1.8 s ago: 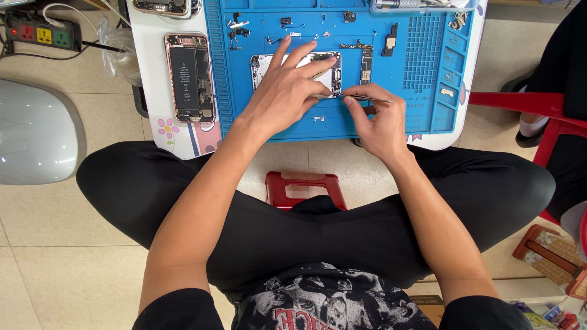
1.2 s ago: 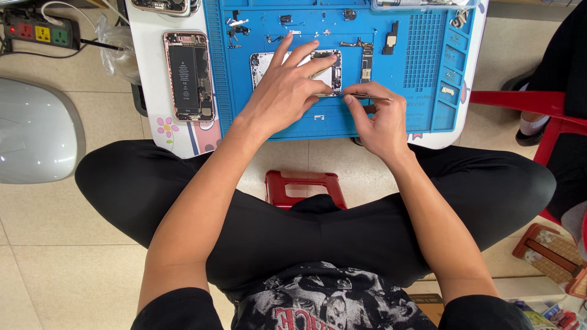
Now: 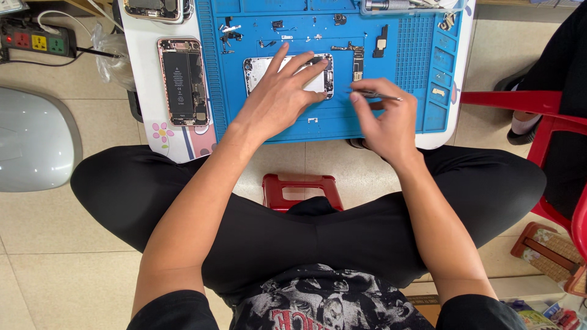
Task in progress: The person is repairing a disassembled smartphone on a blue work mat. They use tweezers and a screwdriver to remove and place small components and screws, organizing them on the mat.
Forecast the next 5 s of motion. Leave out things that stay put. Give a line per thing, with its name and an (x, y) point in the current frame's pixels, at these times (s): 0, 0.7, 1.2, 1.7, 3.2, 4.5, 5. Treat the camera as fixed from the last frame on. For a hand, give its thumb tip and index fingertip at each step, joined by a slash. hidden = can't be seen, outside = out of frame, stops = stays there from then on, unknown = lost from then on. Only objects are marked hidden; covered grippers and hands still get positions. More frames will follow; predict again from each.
curved metal tweezers: (374, 94) (432, 66) (426, 67) (417, 76) stops
silver precision screwdriver: hidden hidden hidden outside (383, 87) (355, 86) (350, 88)
left hand: (313, 98)/(326, 98) (308, 99)/(325, 75) (306, 97)/(322, 75) (306, 99)/(323, 77) (304, 101)/(320, 88) (306, 100)/(318, 95) (307, 95)/(318, 97)
right hand: (355, 92)/(351, 86) (440, 59)/(433, 38) (423, 71)/(429, 66) (439, 21)/(436, 18) (370, 84)/(369, 85) (338, 88)/(340, 86) (334, 90)/(337, 86)

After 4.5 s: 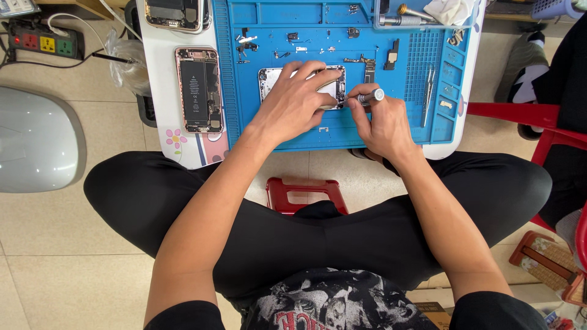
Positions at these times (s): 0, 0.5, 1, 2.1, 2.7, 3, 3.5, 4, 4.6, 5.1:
silver precision screwdriver: (368, 98) (363, 100) (357, 102) hidden hidden hidden hidden (401, 83) (391, 72) (424, 48)
left hand: (317, 110)/(330, 106) (319, 105)/(330, 107) (320, 107)/(333, 105) (317, 109)/(332, 96) (319, 109)/(335, 90) (319, 110)/(334, 97) (326, 112)/(336, 92) (327, 109)/(338, 90) (326, 111)/(339, 90) (324, 109)/(340, 84)
right hand: (351, 100)/(352, 97) (348, 102)/(350, 98) (343, 96)/(354, 91) (347, 95)/(342, 82) (347, 96)/(344, 87) (343, 97)/(338, 97) (347, 98)/(346, 97) (396, 68)/(390, 67) (379, 61)/(364, 71) (430, 28)/(399, 46)

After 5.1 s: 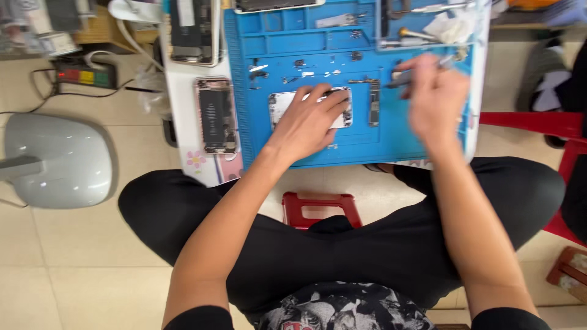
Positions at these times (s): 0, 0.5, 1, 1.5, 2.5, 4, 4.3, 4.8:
curved metal tweezers: (428, 114) (428, 114) (428, 114) (435, 109) (386, 108) (342, 152) (320, 152) (362, 120)
silver precision screwdriver: (417, 72) (432, 23) (422, 21) stops
left hand: (327, 128)/(342, 105) (329, 127)/(343, 103) (323, 131)/(337, 109) (326, 129)/(339, 115) (327, 129)/(339, 111) (310, 104)/(312, 101) (302, 121)/(300, 116) (332, 115)/(336, 105)
right hand: (422, 54)/(395, 69) (428, 26)/(429, 14) (432, 39)/(439, 31) (432, 110)/(437, 111) (385, 106)/(367, 102) (335, 152)/(333, 144) (316, 149)/(317, 144) (358, 119)/(352, 117)

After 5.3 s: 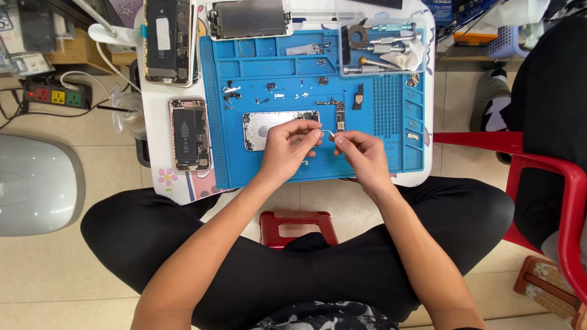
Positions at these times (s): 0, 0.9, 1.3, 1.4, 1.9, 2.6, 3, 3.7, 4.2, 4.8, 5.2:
curved metal tweezers: (338, 138) (333, 149) (326, 145) (332, 152) (320, 138) (330, 136) (323, 136) (334, 147) (335, 149) (333, 129) (325, 126)
left hand: (321, 133)/(323, 125) (314, 157)/(320, 138) (311, 150)/(314, 131) (315, 152)/(319, 134) (306, 147)/(313, 133) (315, 144)/(318, 141) (308, 141)/(312, 142) (320, 150)/(322, 153) (319, 158)/(317, 158) (301, 149)/(308, 147) (297, 151)/(307, 146)
right hand: (336, 138)/(332, 136) (330, 148)/(319, 143) (324, 148)/(316, 141) (328, 150)/(320, 144) (320, 145)/(317, 138) (324, 141)/(323, 135) (325, 142)/(325, 135) (341, 153)/(340, 150) (332, 157)/(331, 151) (331, 133)/(328, 131) (325, 134)/(325, 132)

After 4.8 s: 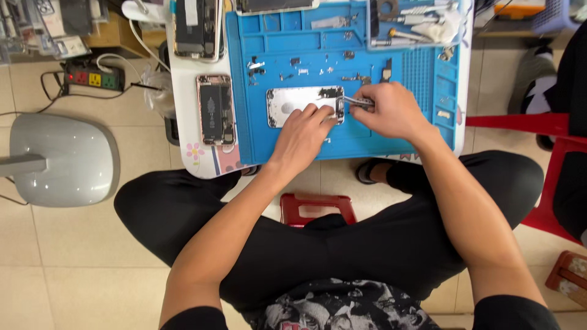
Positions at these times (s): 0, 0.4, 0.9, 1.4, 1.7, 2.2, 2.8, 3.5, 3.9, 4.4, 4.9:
curved metal tweezers: (360, 103) (351, 101) (348, 103) (342, 103) (345, 98) (357, 97) (365, 84) (384, 114) (383, 102) (377, 107) (319, 132)
left hand: (325, 124)/(332, 123) (322, 126)/(331, 121) (324, 123)/(335, 117) (324, 121)/(337, 110) (322, 124)/(337, 110) (319, 123)/(337, 110) (319, 123)/(337, 112) (325, 119)/(336, 112) (324, 120)/(337, 113) (318, 109)/(326, 103) (282, 115)/(285, 115)
right hand: (357, 107)/(354, 105) (350, 109)/(350, 106) (346, 109)/(356, 110) (345, 113)/(359, 107) (348, 105)/(356, 105) (349, 104)/(371, 112) (359, 89)/(360, 81) (366, 118)/(367, 94) (365, 104)/(360, 114) (348, 112)/(350, 107) (303, 139)/(303, 136)

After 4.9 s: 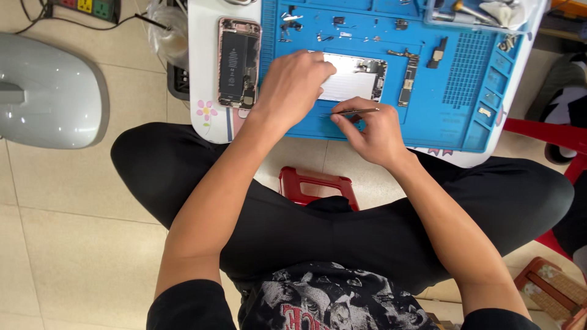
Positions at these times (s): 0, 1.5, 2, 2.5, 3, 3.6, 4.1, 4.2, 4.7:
curved metal tweezers: (354, 112) (426, 92) (443, 95) (454, 115) (445, 113) (440, 111) (417, 108) (414, 109) (411, 107)
left hand: (312, 85)/(316, 86) (367, 91)/(370, 87) (379, 91)/(383, 97) (389, 95)/(396, 94) (390, 95)/(399, 93) (386, 99)/(396, 96) (362, 102)/(364, 99) stops
right hand: (335, 116)/(334, 113) (396, 91)/(391, 91) (413, 95)/(409, 94) (422, 104)/(428, 102) (413, 104)/(416, 103) (412, 105)/(411, 104) (398, 103)/(398, 99) (396, 103)/(396, 99) (393, 100)/(391, 97)

